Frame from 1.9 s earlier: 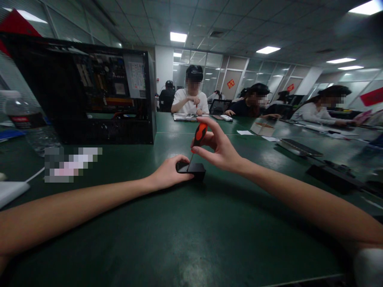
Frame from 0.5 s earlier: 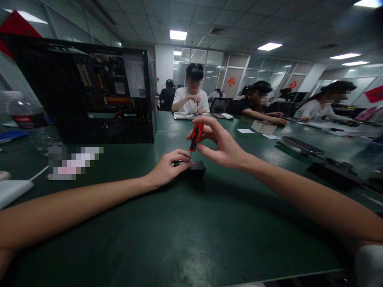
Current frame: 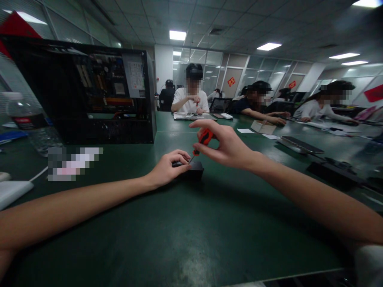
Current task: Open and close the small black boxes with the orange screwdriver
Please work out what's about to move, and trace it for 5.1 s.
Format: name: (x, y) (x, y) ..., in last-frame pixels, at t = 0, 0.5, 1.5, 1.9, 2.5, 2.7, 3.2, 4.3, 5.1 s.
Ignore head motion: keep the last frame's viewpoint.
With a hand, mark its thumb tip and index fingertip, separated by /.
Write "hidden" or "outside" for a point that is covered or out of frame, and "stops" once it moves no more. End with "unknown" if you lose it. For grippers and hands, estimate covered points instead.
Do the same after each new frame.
orange and black screwdriver: (199, 147) (215, 163) (225, 159) (218, 160) (206, 159) (203, 160) (201, 158) (197, 159) (203, 162)
small black box: (193, 171) (191, 172) (192, 173) (190, 173) (193, 173) (193, 172) (192, 171) (184, 171) (249, 139)
flat black box lid: (194, 166) (190, 166) (191, 167) (190, 168) (192, 166) (192, 165) (191, 164) (174, 152) (184, 153)
left hand: (193, 167)/(187, 171) (195, 175)/(195, 164) (195, 173)/(194, 165) (194, 174)/(195, 164) (195, 173)/(195, 159) (195, 172)/(192, 163) (194, 172)/(193, 162) (176, 149)/(177, 149) (185, 153)/(181, 155)
right hand: (196, 147)/(189, 130) (221, 166)/(216, 169) (233, 164)/(224, 165) (222, 166)/(217, 167) (210, 164)/(208, 167) (207, 166)/(205, 168) (201, 163)/(201, 165) (201, 164)/(201, 160) (250, 142)/(252, 139)

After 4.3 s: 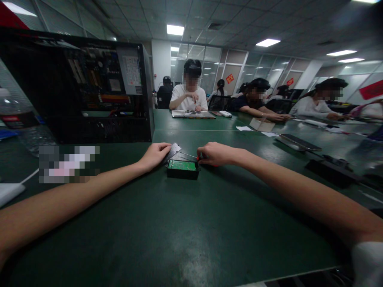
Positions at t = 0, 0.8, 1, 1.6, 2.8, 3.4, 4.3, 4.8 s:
small black box: (183, 170) (248, 137) (276, 143) (280, 152) stops
flat black box lid: (172, 151) (183, 152) (183, 152) (199, 166) (285, 144) (286, 145) (283, 144) (286, 146)
left hand: (174, 148)/(175, 148) (184, 152)/(180, 154) (182, 151)/(181, 154) (190, 170)/(191, 167) (188, 166)/(191, 167) (187, 168)/(192, 170) (188, 170)/(193, 174) (187, 171)/(193, 175)
right hand: (200, 163)/(200, 159) (249, 141)/(251, 137) (270, 143)/(280, 144) (204, 160)/(195, 159) (285, 146)/(285, 145) (287, 147)/(284, 146) (285, 145)/(279, 142) (302, 145)/(304, 148)

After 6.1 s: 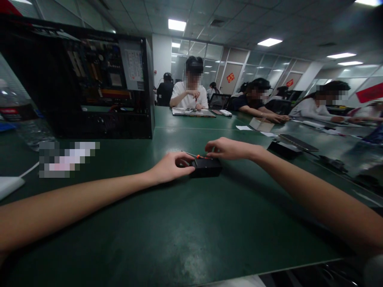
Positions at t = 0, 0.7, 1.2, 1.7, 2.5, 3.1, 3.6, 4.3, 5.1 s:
orange and black screwdriver: (202, 157) (221, 129) (221, 132) (213, 134) (210, 134) (206, 136) stops
small black box: (205, 168) (203, 169) (203, 169) (201, 169) (196, 163) stops
flat black box lid: (205, 163) (203, 163) (203, 163) (201, 162) (196, 158) stops
right hand: (207, 156)/(206, 154) (220, 123)/(216, 121) (217, 126)/(216, 124) (207, 131)/(204, 130) (204, 132)/(206, 129) (202, 133)/(204, 130) (203, 132)/(204, 129) stops

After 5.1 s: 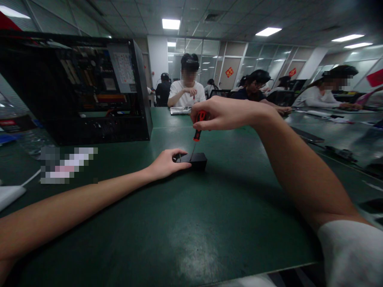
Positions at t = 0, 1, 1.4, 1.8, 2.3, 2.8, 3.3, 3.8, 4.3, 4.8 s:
orange and black screwdriver: (197, 135) (194, 147) (193, 141) (192, 143) (192, 142) (191, 141) (227, 187) (238, 198) (228, 165) (225, 165)
left hand: (192, 165)/(189, 156) (191, 167)/(189, 156) (191, 165)/(188, 156) (191, 164)/(188, 156) (191, 165)/(189, 155) (191, 164)/(188, 157) (193, 166)/(194, 156) (179, 157)/(183, 165) (177, 142)/(180, 147) (150, 161)/(143, 167)
right hand: (195, 129)/(195, 127) (190, 141)/(185, 140) (193, 140)/(193, 141) (194, 144)/(181, 146) (191, 141)/(190, 144) (191, 140)/(185, 140) (198, 166)/(195, 156) (250, 204)/(246, 199) (230, 169)/(228, 167) (227, 169)/(227, 166)

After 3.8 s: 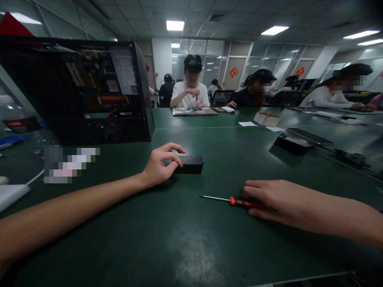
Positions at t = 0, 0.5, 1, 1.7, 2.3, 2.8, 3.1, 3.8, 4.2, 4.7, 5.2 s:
orange and black screwdriver: (239, 203) (228, 168) (226, 168) (233, 161) (231, 161) (232, 162) (229, 162) (231, 161) (231, 160) (207, 157) (201, 153)
left hand: (178, 159)/(183, 167) (176, 144)/(179, 149) (149, 162)/(142, 168) (157, 157)/(154, 159) (197, 165)/(195, 156) (196, 164)/(195, 156) (197, 164)/(195, 157) (196, 164)/(195, 156) (196, 164)/(195, 157) (196, 161)/(194, 153) (188, 164)/(185, 156)
right hand: (251, 209)/(247, 204) (230, 172)/(229, 170) (227, 172)/(228, 168) (229, 164)/(235, 166) (227, 164)/(236, 166) (226, 168)/(238, 167) (222, 168)/(234, 168) (225, 166)/(238, 166) (226, 164)/(238, 161) (203, 163)/(210, 161) (204, 154)/(200, 151)

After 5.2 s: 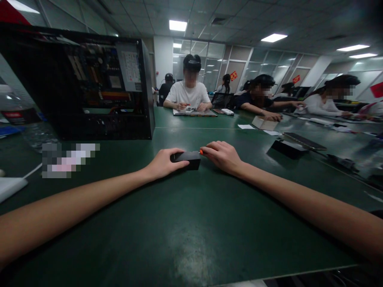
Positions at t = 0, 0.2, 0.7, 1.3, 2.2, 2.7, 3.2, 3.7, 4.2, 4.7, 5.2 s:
small black box: (189, 163) (190, 164) (185, 164) (187, 163) (204, 147) (311, 127) (322, 170) stops
flat black box lid: (189, 155) (190, 156) (175, 144) (176, 147) (181, 145) (182, 149) (185, 153) (195, 161) (324, 156) (326, 161) (326, 161)
left hand: (189, 163)/(186, 155) (190, 161)/(188, 155) (171, 136)/(172, 148) (176, 141)/(177, 144) (177, 147)/(177, 139) (179, 147)/(178, 146) (183, 150)/(181, 151) (194, 166)/(202, 162) (190, 159)/(195, 155) (190, 160)/(195, 158) (190, 161)/(195, 162)
right hand: (205, 154)/(200, 151) (205, 156)/(199, 152) (204, 157)/(200, 151) (190, 171)/(187, 153) (210, 143)/(207, 145) (308, 128)/(321, 127) unknown

